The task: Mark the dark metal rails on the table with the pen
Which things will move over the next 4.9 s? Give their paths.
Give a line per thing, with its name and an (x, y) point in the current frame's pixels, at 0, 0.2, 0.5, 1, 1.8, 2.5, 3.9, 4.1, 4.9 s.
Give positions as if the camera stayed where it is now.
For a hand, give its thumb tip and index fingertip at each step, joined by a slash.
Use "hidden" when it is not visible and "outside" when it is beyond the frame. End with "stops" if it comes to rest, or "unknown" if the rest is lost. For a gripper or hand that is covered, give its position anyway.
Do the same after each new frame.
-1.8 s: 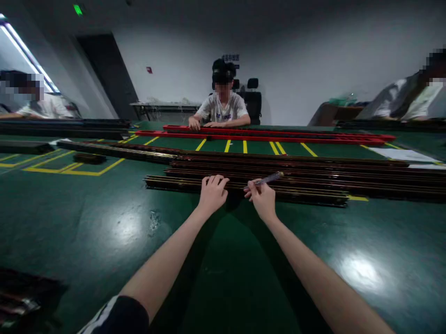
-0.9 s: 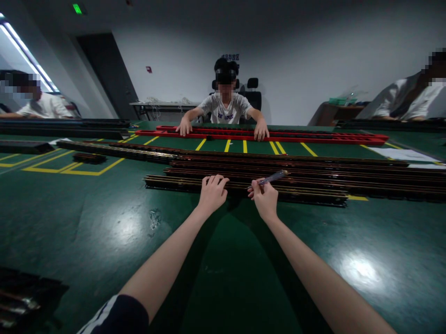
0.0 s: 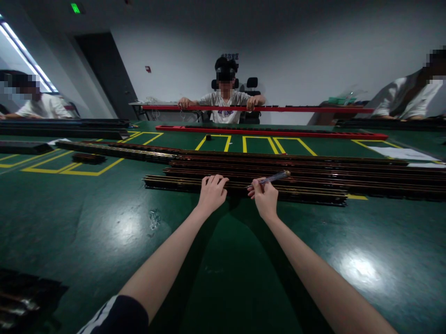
gray marking pen: (270, 179) (270, 179) (270, 179) (266, 180) (267, 180) (272, 182) (278, 182) stops
long dark metal rail: (242, 191) (242, 190) (241, 190) (236, 190) (235, 190) (233, 189) stops
right hand: (253, 177)/(252, 184) (253, 178)/(252, 184) (252, 177)/(252, 185) (250, 178)/(249, 184) (250, 178)/(250, 184) (254, 180)/(254, 185) (259, 181)/(259, 187) stops

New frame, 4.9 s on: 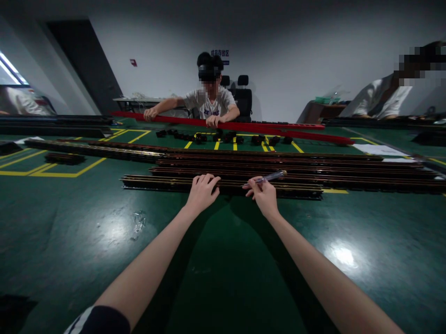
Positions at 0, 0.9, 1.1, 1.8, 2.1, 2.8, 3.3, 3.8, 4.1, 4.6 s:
long dark metal rail: (220, 187) (220, 187) (220, 187) (220, 188) (216, 187) (210, 187) stops

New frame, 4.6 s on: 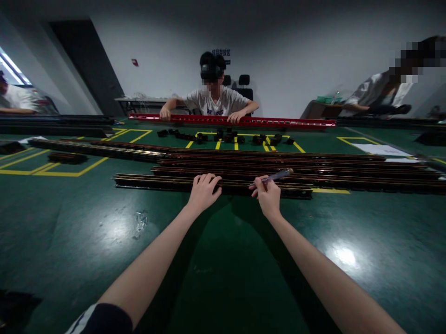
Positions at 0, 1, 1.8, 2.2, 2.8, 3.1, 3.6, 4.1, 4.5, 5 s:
long dark metal rail: (210, 186) (204, 185) (198, 185) (198, 185) (198, 185) (198, 185) (194, 185) (190, 184) (187, 184) (187, 185)
left hand: (220, 187)/(221, 179) (213, 186)/(220, 177) (217, 187)/(221, 178) (219, 188)/(221, 179) (220, 187)/(221, 179) (220, 187)/(220, 179) (217, 186)/(219, 179) (213, 186)/(221, 178) (211, 185)/(221, 179) (215, 187)/(221, 179)

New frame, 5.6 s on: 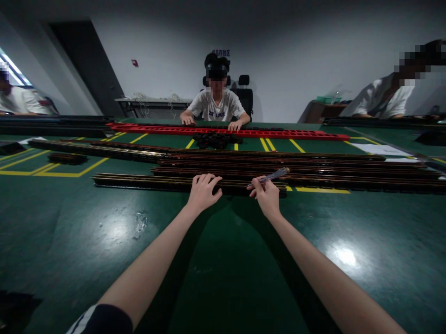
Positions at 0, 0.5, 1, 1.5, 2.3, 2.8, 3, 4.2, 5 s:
long dark metal rail: (187, 185) (187, 185) (187, 185) (186, 185) (185, 185) (180, 185) stops

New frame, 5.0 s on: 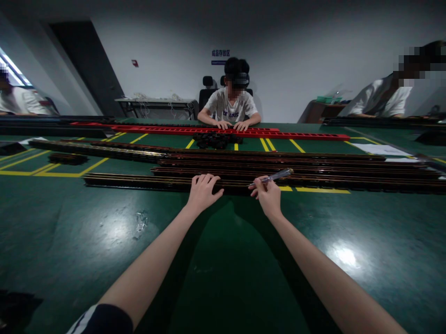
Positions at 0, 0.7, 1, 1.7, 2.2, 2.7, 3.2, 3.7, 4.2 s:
long dark metal rail: (178, 184) (177, 184) (177, 184) (175, 184) (175, 184) (172, 184) (168, 184) stops
left hand: (222, 188)/(220, 179) (222, 188)/(220, 180) (222, 188)/(219, 180) (220, 187)/(218, 179) (219, 187)/(217, 179) (217, 186)/(218, 179) (213, 186)/(219, 178) stops

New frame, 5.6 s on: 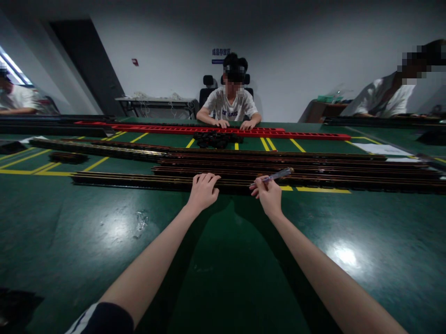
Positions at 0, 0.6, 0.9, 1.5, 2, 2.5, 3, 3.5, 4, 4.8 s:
gray marking pen: (274, 177) (272, 177) (270, 177) (271, 177) (274, 177) (275, 178) (278, 178) (280, 177) (263, 190) (246, 192)
long dark metal rail: (164, 183) (164, 183) (161, 183) (157, 182) (156, 182) (156, 182) (156, 183) (155, 182) (160, 183) (167, 183)
right hand: (255, 176)/(255, 182) (254, 176)/(254, 182) (252, 177)/(252, 182) (253, 176)/(253, 182) (255, 176)/(255, 182) (257, 174)/(256, 181) (262, 174)/(260, 181) (263, 175)/(262, 182) (254, 179)/(250, 179) (236, 190)/(241, 186)

